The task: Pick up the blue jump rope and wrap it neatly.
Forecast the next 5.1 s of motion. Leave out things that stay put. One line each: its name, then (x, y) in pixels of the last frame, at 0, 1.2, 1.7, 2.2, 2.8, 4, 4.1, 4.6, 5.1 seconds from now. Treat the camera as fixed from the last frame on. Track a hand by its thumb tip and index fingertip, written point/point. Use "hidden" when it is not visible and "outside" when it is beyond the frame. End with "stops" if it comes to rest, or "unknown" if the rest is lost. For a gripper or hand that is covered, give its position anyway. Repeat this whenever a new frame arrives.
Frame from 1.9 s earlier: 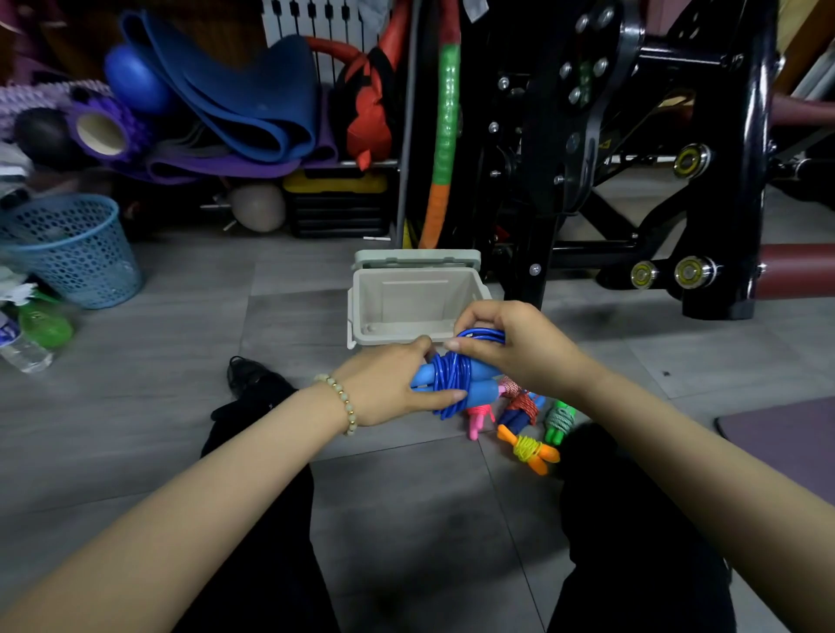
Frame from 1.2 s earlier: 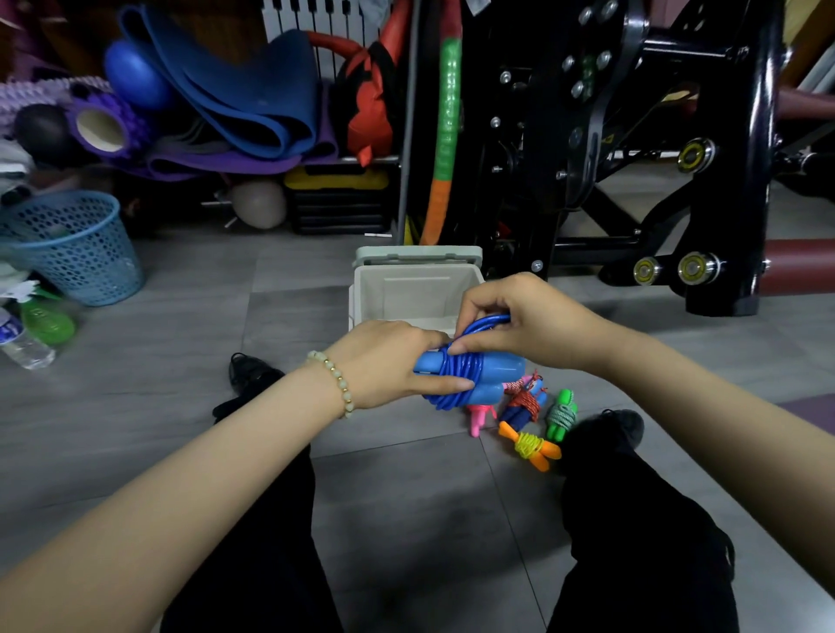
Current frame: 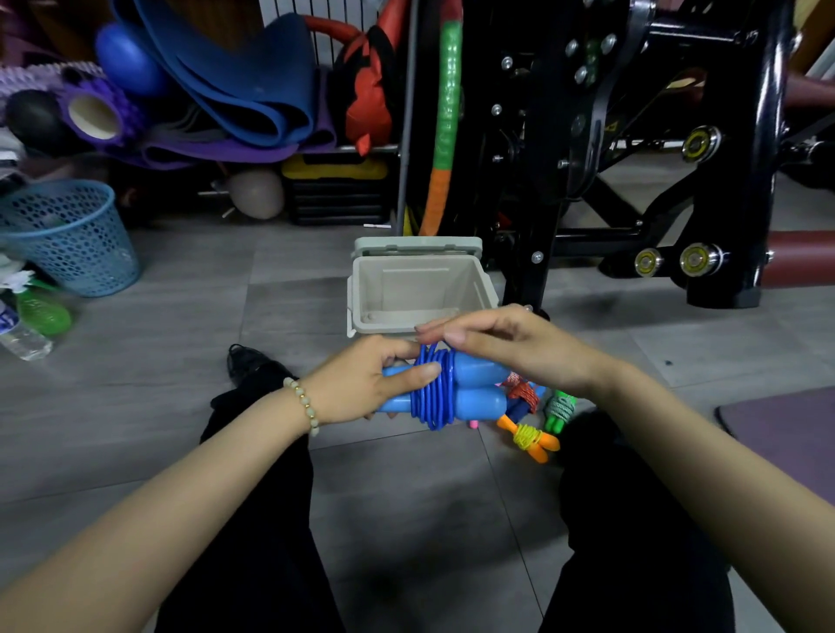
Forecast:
blue jump rope with blue cord: (441, 389) (408, 322) (418, 332) (425, 342) (426, 364) (418, 399) stops
left hand: (454, 364)/(453, 383) (386, 295)/(399, 336) (416, 315)/(423, 320) (411, 311)/(418, 322) (433, 341)/(430, 322) (420, 365)/(418, 365) (422, 372)/(420, 370) (422, 361)/(424, 362) (422, 354)/(418, 381)
right hand: (449, 331)/(420, 338) (433, 370)/(415, 361) (448, 311)/(431, 331) (444, 333)/(436, 333) (438, 344)/(438, 350) (430, 373)/(427, 368) (426, 379)/(427, 374) (435, 365)/(426, 369) (435, 370)/(454, 363)

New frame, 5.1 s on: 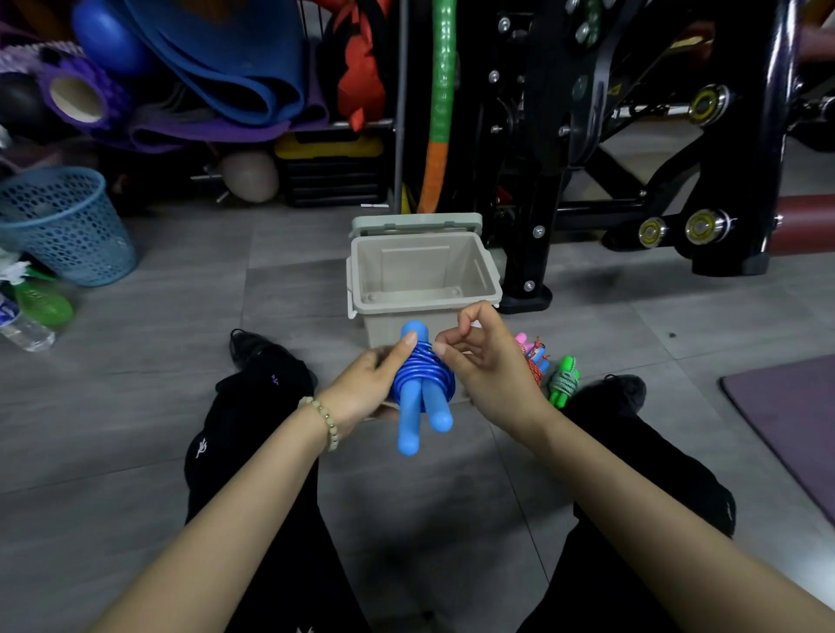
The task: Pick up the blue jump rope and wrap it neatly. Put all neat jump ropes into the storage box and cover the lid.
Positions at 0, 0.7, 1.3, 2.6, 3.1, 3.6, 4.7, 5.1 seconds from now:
blue jump rope with blue cord: (421, 376) (408, 369) (404, 362) (410, 363) (428, 343) (471, 316) (538, 358) (528, 367)
hot pink jump rope with pink cord: (481, 373) (481, 373) (481, 373) (481, 373) (481, 373) (481, 373) (481, 373) (501, 338)
left hand: (423, 329)/(420, 358) (414, 321)/(426, 324) (404, 315)/(409, 311) (418, 313)/(414, 331) (432, 293)/(439, 311) (468, 242)/(489, 282) (486, 359)/(469, 354) (486, 371)/(478, 376)
right hand: (437, 344)/(455, 337) (410, 369)/(421, 350) (417, 353)/(420, 346) (427, 360)/(431, 371) (439, 346)/(454, 335) (461, 303)/(460, 296) (526, 350)/(542, 353) (520, 360)/(528, 366)

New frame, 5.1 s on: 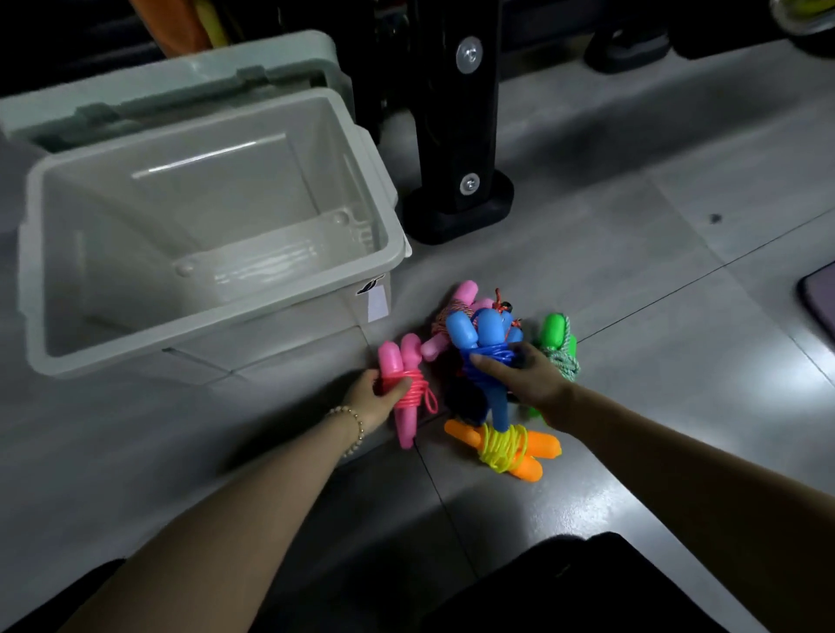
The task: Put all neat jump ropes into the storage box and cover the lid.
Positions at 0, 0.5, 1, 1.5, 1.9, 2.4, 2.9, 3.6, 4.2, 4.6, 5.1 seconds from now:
blue jump rope with blue cord: (487, 359) (498, 354) (442, 234) (248, 154) (274, 231) (295, 243) stops
hot pink jump rope with pink cord: (406, 388) (401, 391) (201, 241) (100, 181) (212, 240) (223, 257) (240, 260) stops
blue and navy jump rope with red cord: (466, 378) (466, 378) (466, 378) (466, 378) (466, 378) (466, 378) (466, 378) (466, 378) (490, 363) (488, 354) (282, 223)
green jump rope: (557, 350) (557, 350) (557, 350) (557, 350) (557, 350) (557, 350) (557, 350) (557, 350) (545, 369) (545, 354) (466, 244)
left hand: (411, 384)/(401, 388) (412, 384)/(406, 385) (222, 228)/(229, 234) (125, 172)/(133, 188) (224, 243)/(226, 235) (227, 266)/(210, 251) (213, 199)/(196, 178) (492, 331)/(479, 304) (502, 361)/(469, 346) (505, 345)/(488, 350) (280, 203)/(271, 197)
right hand: (469, 360)/(488, 355) (480, 349)/(495, 348) (416, 220)/(442, 219) (216, 138)/(244, 166) (256, 218)/(276, 231) (279, 230)/(305, 227) (300, 193)/(319, 145) (573, 349)/(610, 324) (545, 348)/(543, 369) (537, 345)/(534, 355) (463, 224)/(463, 227)

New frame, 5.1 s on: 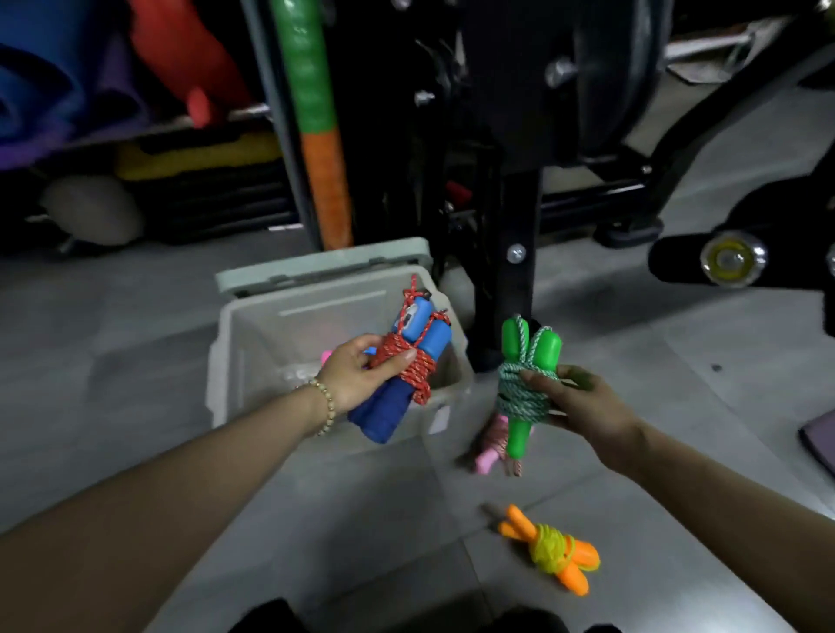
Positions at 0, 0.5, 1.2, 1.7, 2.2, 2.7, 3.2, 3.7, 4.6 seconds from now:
blue and navy jump rope with red cord: (403, 364) (310, 362) (310, 379) (302, 376) stops
green jump rope: (524, 388) (372, 345) (351, 362) stops
orange jump rope with yellow cord: (551, 549) (551, 549) (551, 549) (551, 549) (551, 549) (541, 533) (552, 498) (516, 360) (420, 353)
light pink jump rope with striped cord: (494, 442) (494, 442) (494, 442) (494, 442) (494, 442) (502, 439) (509, 449) (466, 333) (329, 366)
left hand: (413, 356)/(403, 349) (309, 347)/(307, 357) (310, 355)/(295, 353) (377, 375)/(370, 353) (493, 475)/(481, 468) (508, 466)/(481, 448) (516, 464)/(495, 457) (466, 348)/(458, 348) (315, 362)/(308, 356)
right hand: (525, 377)/(523, 376) (358, 339)/(370, 344) (354, 361)/(370, 348) (434, 382)/(445, 333) (541, 514)/(584, 493) (534, 500)/(568, 513) (552, 482)/(561, 487) (512, 353)/(514, 354) (377, 329)/(394, 322)

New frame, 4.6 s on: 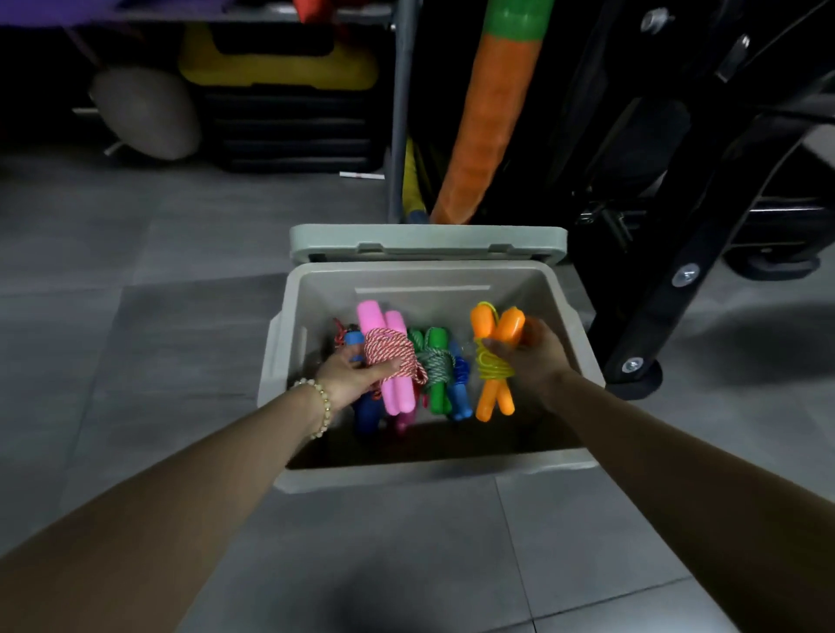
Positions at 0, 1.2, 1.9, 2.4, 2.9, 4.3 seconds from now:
orange jump rope with yellow cord: (494, 359) (437, 458) (437, 458) (437, 458) hidden hidden
light pink jump rope with striped cord: (389, 355) (325, 451) (325, 451) hidden hidden hidden
pale green box lid: (428, 241) (370, 324) (408, 333) (348, 553) (358, 499) (346, 521)
grey plastic storage box: (431, 372) (380, 496) outside stops
left hand: (397, 365)/(384, 352) (392, 344)/(358, 308) unknown
right hand: (482, 340)/(501, 332) (516, 417)/(537, 377) outside outside (651, 460)/(639, 473) (524, 532)/(518, 543)

